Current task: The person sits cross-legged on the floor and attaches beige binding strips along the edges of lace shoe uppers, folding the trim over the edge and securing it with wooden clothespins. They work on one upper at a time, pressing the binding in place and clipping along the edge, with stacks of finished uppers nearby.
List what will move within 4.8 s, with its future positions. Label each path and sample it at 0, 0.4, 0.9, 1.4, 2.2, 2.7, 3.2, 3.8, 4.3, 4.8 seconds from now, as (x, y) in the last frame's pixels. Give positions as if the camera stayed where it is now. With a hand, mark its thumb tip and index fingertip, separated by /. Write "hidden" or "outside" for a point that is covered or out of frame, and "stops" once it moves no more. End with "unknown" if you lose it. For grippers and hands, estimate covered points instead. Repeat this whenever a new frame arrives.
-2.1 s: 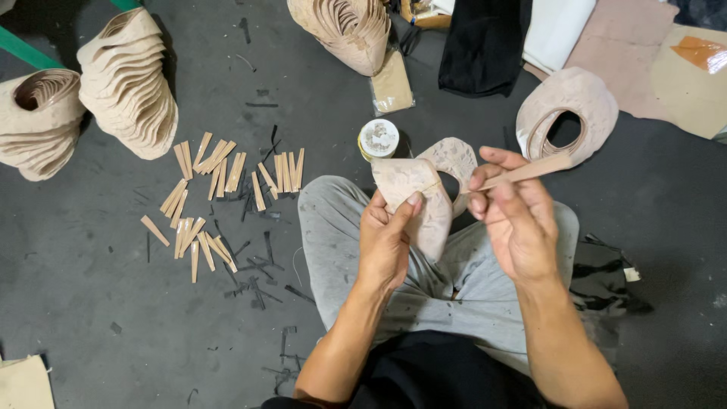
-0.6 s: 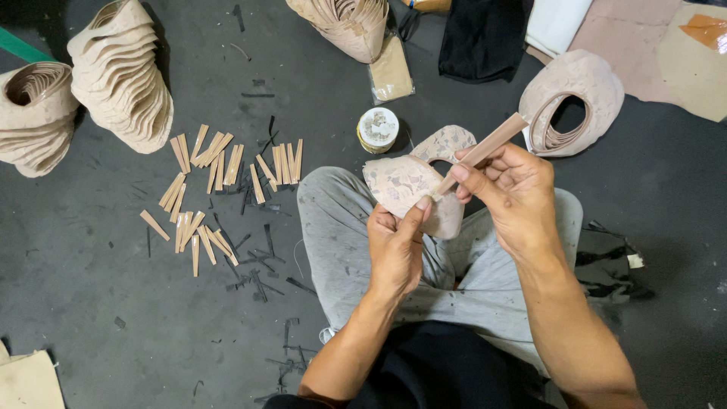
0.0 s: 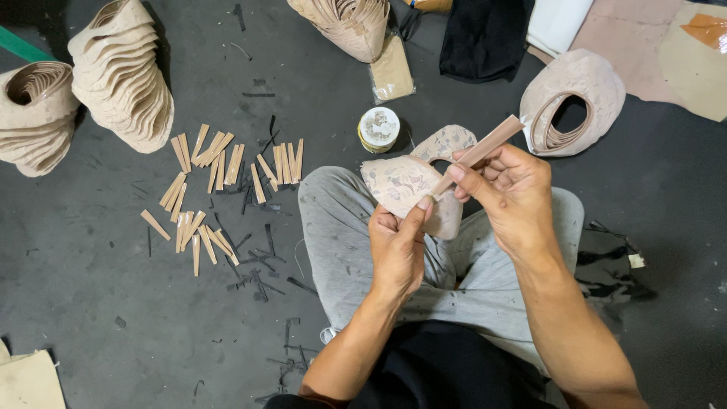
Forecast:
beige lace shoe upper: (409, 191) (406, 190) (404, 187) (405, 185) (408, 179) (404, 176) (411, 171) (418, 177) (416, 168) (417, 164)
tapered tan binding strip: (479, 153) (476, 154) (475, 153) (479, 151) (489, 150) (489, 152) (481, 144) (462, 149) (470, 144) (452, 147)
left hand: (421, 203)/(418, 186) (428, 200)/(416, 183) (430, 195)/(415, 177) (406, 190)/(415, 180) (433, 188)/(423, 172) (436, 190)/(424, 174) (440, 195)/(432, 172) (431, 189)/(429, 176) (444, 194)/(440, 179) (437, 190)/(433, 170)
right hand: (454, 172)/(458, 157) (451, 171)/(455, 156) (449, 172)/(453, 155) (454, 167)/(457, 152) (462, 167)/(465, 152) (465, 166)/(466, 153) (460, 166)/(459, 156) (506, 138)/(515, 111) (471, 189)/(476, 164) (527, 158)/(562, 117)

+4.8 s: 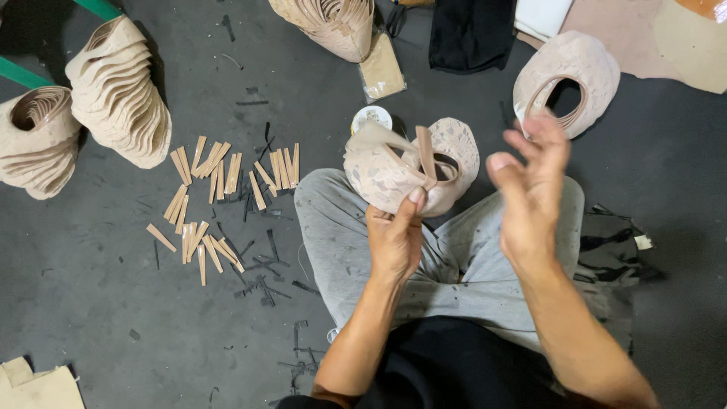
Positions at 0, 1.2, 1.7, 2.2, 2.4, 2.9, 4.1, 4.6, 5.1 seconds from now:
beige lace shoe upper: (395, 173) (492, 191) (481, 321) (519, 348) (532, 350) (530, 319) (470, 310) (461, 325) (445, 337)
tapered tan binding strip: (426, 155) hidden hidden hidden (472, 235) (473, 224) (434, 207) (443, 216) (440, 217)
left hand: (416, 196)/(411, 177) (423, 220)/(431, 209) (430, 233)/(437, 218) (453, 249)/(451, 220) (458, 246)/(462, 220) (454, 233)/(459, 215) (417, 223)/(422, 211) (421, 235)/(428, 229) (425, 238)/(433, 220)
right hand: (492, 161)/(522, 121) (505, 214)/(493, 189) (497, 231)/(478, 188) (470, 262)/(461, 217) (472, 255)/(470, 227) (474, 237)/(479, 213) (441, 204)/(450, 184) (458, 206)/(447, 193) (461, 206)/(447, 195)

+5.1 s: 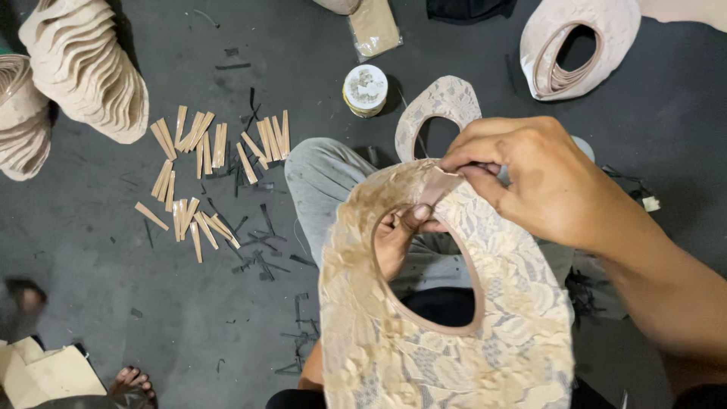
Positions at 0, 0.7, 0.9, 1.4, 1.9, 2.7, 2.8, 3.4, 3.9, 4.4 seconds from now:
beige lace shoe upper: (445, 318) (453, 311) (467, 324) (487, 315) (484, 303) (497, 302) (503, 304) (480, 307) (492, 309) (501, 314)
tapered tan binding strip: (438, 187) (440, 192) (445, 201) (434, 196) (424, 192) (424, 197) (424, 198) (424, 202) hidden hidden
left hand: (421, 210)/(429, 190) (403, 204)/(417, 186) (405, 206)/(421, 187) (405, 210)/(419, 194) (393, 202)/(410, 192) (400, 207)/(409, 206) (411, 209)/(412, 200) (406, 205)/(408, 201) (413, 210)/(412, 192) (416, 210)/(410, 193)
right hand: (464, 176)/(448, 163) (468, 190)/(445, 171) (444, 212)/(454, 197) (436, 218)/(439, 204) (416, 198)/(427, 185) (418, 193)/(423, 181) (420, 194)/(420, 182) (414, 203)/(431, 192) (414, 213)/(435, 202) (413, 206)/(430, 201)

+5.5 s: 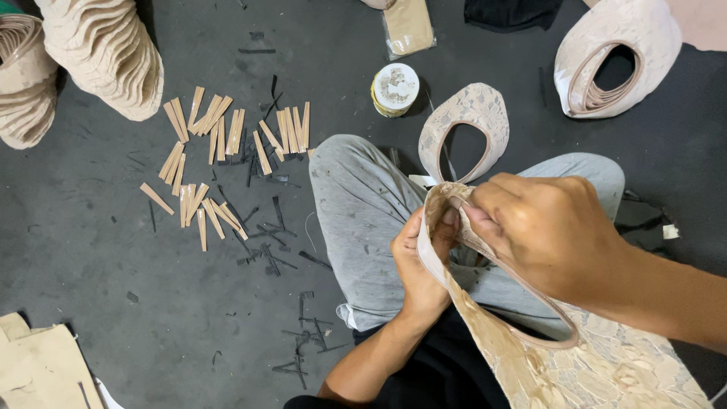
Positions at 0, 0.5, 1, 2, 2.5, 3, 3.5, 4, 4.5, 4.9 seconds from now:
beige lace shoe upper: (551, 335) (536, 338) (517, 321) (579, 272) (537, 264) (515, 278) (550, 298) (615, 278) (560, 374) (560, 352)
tapered tan binding strip: hidden hidden (455, 201) hidden hidden hidden (507, 230) (505, 224) (502, 283) (506, 272)
left hand: (452, 216)/(455, 203) (451, 218)/(449, 203) (450, 211)/(444, 199) (456, 213)/(455, 195) (457, 208)/(462, 196) (456, 204)/(460, 195) (467, 202)/(474, 188) (474, 304)/(463, 189) (464, 334)/(461, 223) (500, 341)/(469, 219)
right hand: (469, 216)/(486, 216) (465, 219)/(484, 215) (474, 220)/(480, 141) (504, 210)/(492, 198) (488, 208)/(480, 192) (486, 220)/(476, 202) (523, 208)/(510, 178) (550, 213)/(552, 192) (539, 265)/(543, 233) (542, 293)/(553, 255)

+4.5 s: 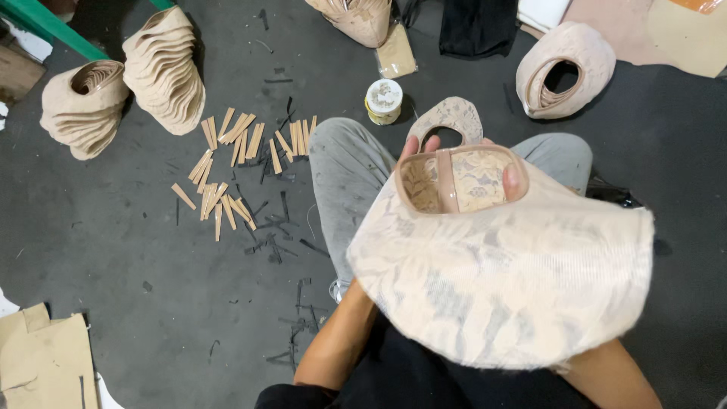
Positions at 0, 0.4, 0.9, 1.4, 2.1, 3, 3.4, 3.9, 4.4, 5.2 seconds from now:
beige lace shoe upper: (500, 256) (498, 238) (434, 223) (444, 217) (485, 159) (480, 144) (454, 143) (613, 32) (571, 68) (557, 68)
beige lace shoe upper: (448, 122) (448, 122) (448, 122) (448, 122) (448, 122) (448, 122) (448, 122) (448, 122) (448, 122) (440, 84)
left hand: (405, 193)/(412, 136) (435, 201)/(418, 135) (447, 176)/(450, 172) (431, 167)/(433, 166) (447, 141)/(454, 135) (458, 146)/(460, 156) (484, 164)/(485, 148) unknown
right hand: (477, 170)/(480, 149) (482, 194)/(490, 167) (467, 163)/(465, 138) (465, 167)/(452, 155) (499, 124)/(489, 101) (496, 153)/(484, 146) (487, 196)/(482, 152) (580, 88)/(589, 74) (533, 113)/(544, 107) (444, 134)/(449, 125)

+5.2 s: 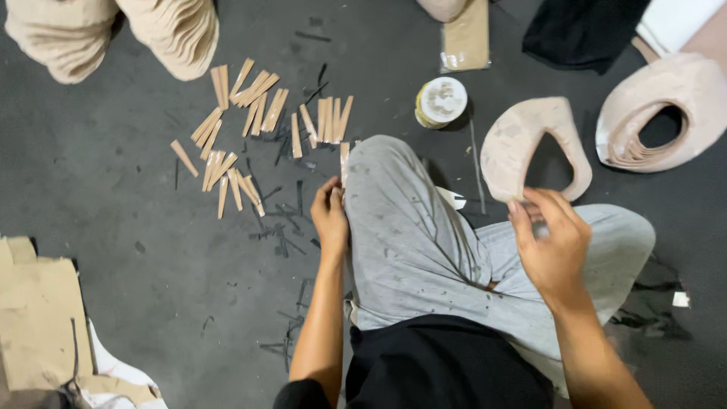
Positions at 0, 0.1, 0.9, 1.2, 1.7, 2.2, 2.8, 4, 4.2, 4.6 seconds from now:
beige lace shoe upper: (534, 150) (498, 155) (373, 185) (378, 182) (415, 207) (540, 236) (555, 247) (547, 243) (544, 242) (545, 249)
tapered tan binding strip: (296, 135) (296, 135) (342, 192) (403, 235) (494, 235) (630, 236) (624, 211) (579, 200) (578, 201) (574, 204)
left hand: (332, 188)/(334, 177) (316, 170)/(315, 162) (343, 225)/(333, 222) (350, 240)/(338, 205) (416, 231)/(421, 209) (496, 228)/(493, 197) (508, 236)/(506, 211) (507, 236)/(503, 212) (508, 235)/(502, 211) (519, 242)/(508, 216)
right hand: (515, 205)/(523, 193) (489, 234)/(492, 221) (389, 253)/(387, 219) (383, 242)/(376, 216) (493, 228)/(480, 192) (627, 245)/(610, 221) (607, 230)/(608, 209) (565, 223)/(575, 196) (564, 223)/(574, 196) (557, 223)/(567, 199)

